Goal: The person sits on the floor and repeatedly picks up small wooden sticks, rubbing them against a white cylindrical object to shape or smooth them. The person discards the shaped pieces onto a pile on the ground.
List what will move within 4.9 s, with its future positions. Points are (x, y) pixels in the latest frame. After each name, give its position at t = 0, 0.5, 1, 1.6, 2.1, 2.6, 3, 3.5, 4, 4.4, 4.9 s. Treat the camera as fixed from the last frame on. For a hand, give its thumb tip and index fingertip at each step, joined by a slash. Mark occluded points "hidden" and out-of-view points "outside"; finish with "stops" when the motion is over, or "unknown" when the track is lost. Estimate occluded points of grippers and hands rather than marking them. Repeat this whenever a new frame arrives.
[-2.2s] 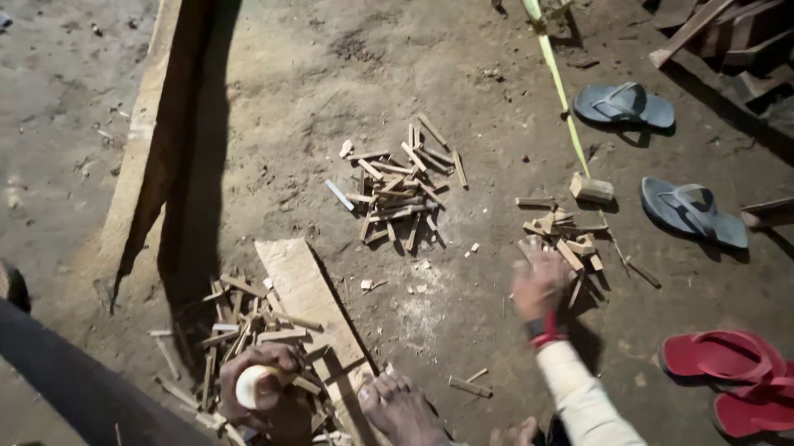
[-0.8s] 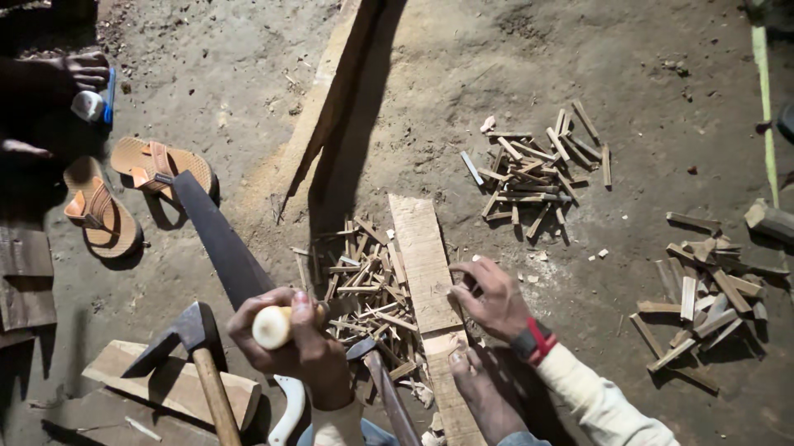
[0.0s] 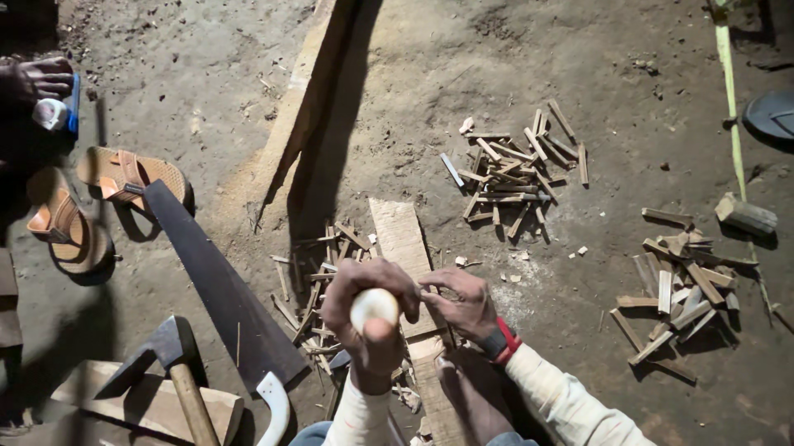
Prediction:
chisel with pale round handle: (377, 311) (405, 296) (409, 300) (411, 344) (407, 305) (303, 297) (345, 287) (390, 265) (397, 265) (402, 269) (420, 283)
small wooden stick: (422, 289) hidden hidden hidden hidden (429, 272) (434, 281) (428, 287) hidden hidden hidden
left hand: (378, 325)/(392, 285) (422, 283)/(423, 278) (432, 288)/(430, 280) (437, 309)/(430, 301) (421, 288)/(423, 282) (322, 287)/(290, 284) (368, 279)/(327, 260) (429, 261)/(397, 236) (442, 260)/(404, 236) (452, 265)/(412, 236) (472, 282)/(433, 258)
right hand: (424, 295)/(425, 279) (428, 297)/(426, 277) (418, 300)/(419, 280) (424, 310)/(422, 279) (423, 311)/(417, 275) (436, 282)/(426, 255) (439, 286)/(430, 267) (438, 291)/(433, 279) (437, 300)/(433, 286) stops

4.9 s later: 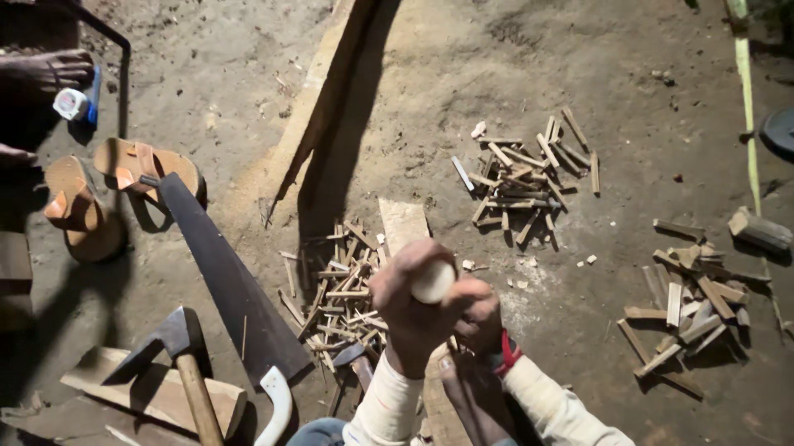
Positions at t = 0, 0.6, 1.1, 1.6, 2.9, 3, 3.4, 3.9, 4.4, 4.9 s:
chisel with pale round handle: (431, 284) (434, 300) (354, 301) (379, 280) (422, 286) (416, 281) (412, 286) (397, 299) (391, 308) (403, 283)
left hand: (482, 285)/(444, 259) (470, 309)/(437, 275) (370, 290)/(360, 280) (401, 259)/(389, 251) (460, 269)/(433, 251) (457, 265)/(431, 253) (445, 274)/(424, 261) (430, 297)/(414, 285) (427, 320)/(398, 285) (444, 287)/(410, 255)
right hand: (441, 305)/(438, 291) (448, 303)/(447, 289) (430, 285)/(431, 271) (438, 297)/(434, 280) (437, 308)/(435, 294) (437, 310)/(438, 293) (436, 305)/(433, 290) (454, 283)/(450, 269) (442, 295)/(438, 281) (443, 301)/(438, 288)

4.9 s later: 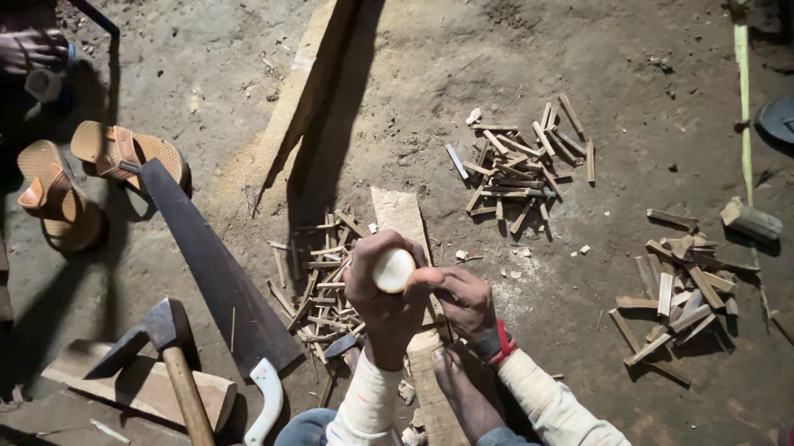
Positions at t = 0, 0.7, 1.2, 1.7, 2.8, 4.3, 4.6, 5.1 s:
chisel with pale round handle: (396, 273) (419, 285) (415, 286) (387, 314) (369, 318) (371, 295) (400, 282) (404, 289)
small wooden stick: hidden hidden hidden hidden (699, 298) (412, 289) (426, 293) (429, 299)
left hand: (438, 276)/(402, 243) (473, 293)/(432, 251) (460, 289)/(424, 258) (406, 312)/(385, 291) (382, 292)/(352, 285) (354, 272)/(373, 264) (381, 255)/(399, 255) (395, 266)/(407, 259)
right hand: (435, 290)/(430, 276) (432, 305)/(430, 292) (435, 306)/(432, 294) (507, 210)/(507, 202) (688, 281)/(701, 274) (413, 294)/(413, 277) (413, 295)/(414, 283) (415, 298)/(420, 288)

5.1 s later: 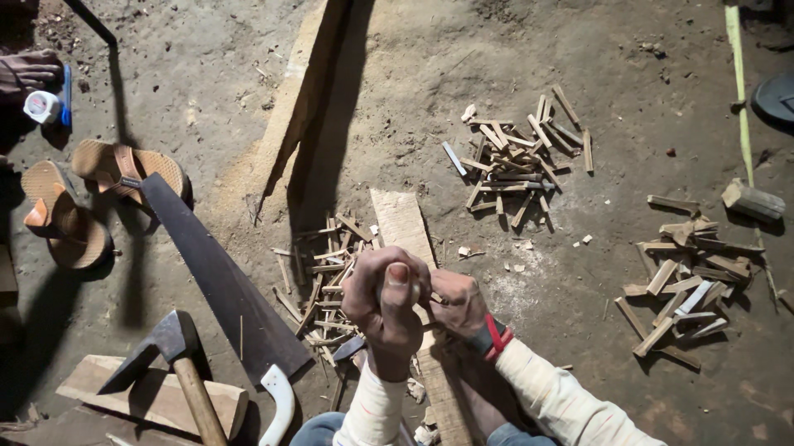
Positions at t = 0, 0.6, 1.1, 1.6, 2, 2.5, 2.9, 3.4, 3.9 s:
chisel with pale round handle: (407, 290) (415, 302) (406, 306) (374, 279) (363, 287) (366, 277) (345, 290) (372, 265) (388, 261)
small wooden stick: (434, 299) hidden hidden (409, 287) (439, 291) (439, 276) (443, 273) (431, 284) (434, 286)
left hand: (396, 268)/(408, 260) (416, 285)/(428, 280) (416, 293)/(425, 291) (367, 276)/(366, 261) (368, 277)/(342, 267) (381, 273)/(360, 254) (375, 268)/(333, 265) (411, 253)/(371, 239) (438, 249)/(393, 232)
right hand: (420, 298)/(425, 288) (416, 290)/(416, 279) (411, 285)/(410, 260) (416, 284)/(409, 263) (456, 287)/(454, 278) (444, 284)/(442, 264) (442, 283)/(435, 266) (435, 289)/(431, 276) (440, 293)/(432, 279)

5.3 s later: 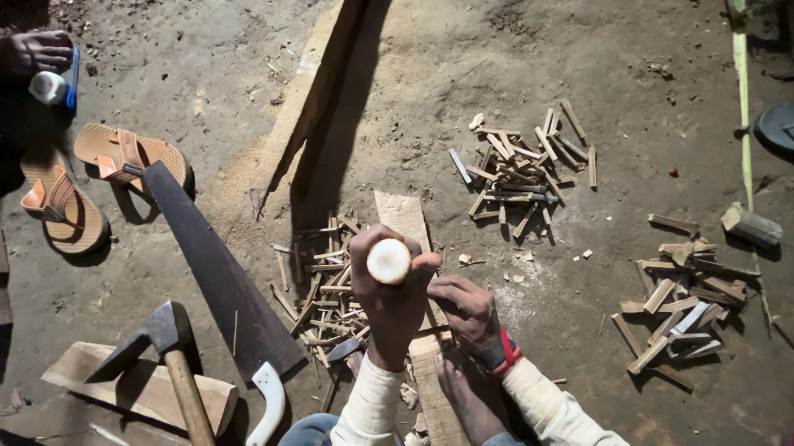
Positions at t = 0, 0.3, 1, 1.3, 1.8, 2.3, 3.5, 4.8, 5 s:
chisel with pale round handle: (390, 265) (409, 286) (404, 283) (408, 295) (358, 296) (370, 280) (408, 289) (391, 306) (384, 311)
left hand: (440, 255)/(395, 239) (463, 283)/(413, 257) (429, 279)/(410, 259) (420, 285)/(423, 284) (354, 282)/(358, 285) (374, 260)/(380, 262) (421, 249)/(428, 258) (372, 302)/(382, 293) (361, 315)/(369, 302)
right hand: (440, 304)/(431, 288) (442, 310)/(437, 295) (436, 309)/(426, 290) (439, 288)/(437, 276) (428, 279)/(429, 265) (426, 286)/(426, 264) (433, 296)/(428, 280) (568, 222)/(576, 212) (645, 270)/(639, 251)

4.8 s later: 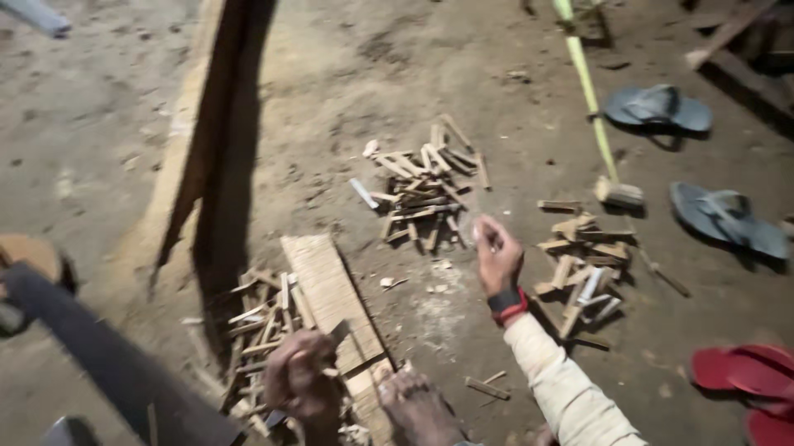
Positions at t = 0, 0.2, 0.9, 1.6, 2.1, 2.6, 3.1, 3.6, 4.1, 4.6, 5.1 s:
chisel with pale round handle: (313, 356) (304, 363) (252, 371) (281, 343) (293, 334) (316, 373) (321, 363) (298, 371) (322, 352) (302, 330) (254, 340)
small wooden stick: hidden hidden (413, 294) (358, 322) (363, 322) hidden hidden hidden hidden (345, 334) (355, 320)
left hand: (291, 357)/(301, 344) (279, 375)/(288, 358) (289, 361)/(238, 349) (288, 325)/(308, 316) (300, 318)/(315, 310) (332, 337)/(339, 318) (337, 336)/(339, 316) (319, 352)/(321, 324) (336, 342)/(332, 315) (307, 330)/(311, 310) (267, 329)/(237, 319)
right hand: (476, 225)/(481, 214) (549, 253)/(541, 237) (411, 303)/(407, 287) (356, 325)/(348, 312) (359, 328)/(351, 315) (353, 336)/(349, 317) (349, 330)/(343, 307) (348, 335)/(341, 311) (353, 336)/(344, 311) (339, 337)/(341, 307) (355, 320)/(357, 311)

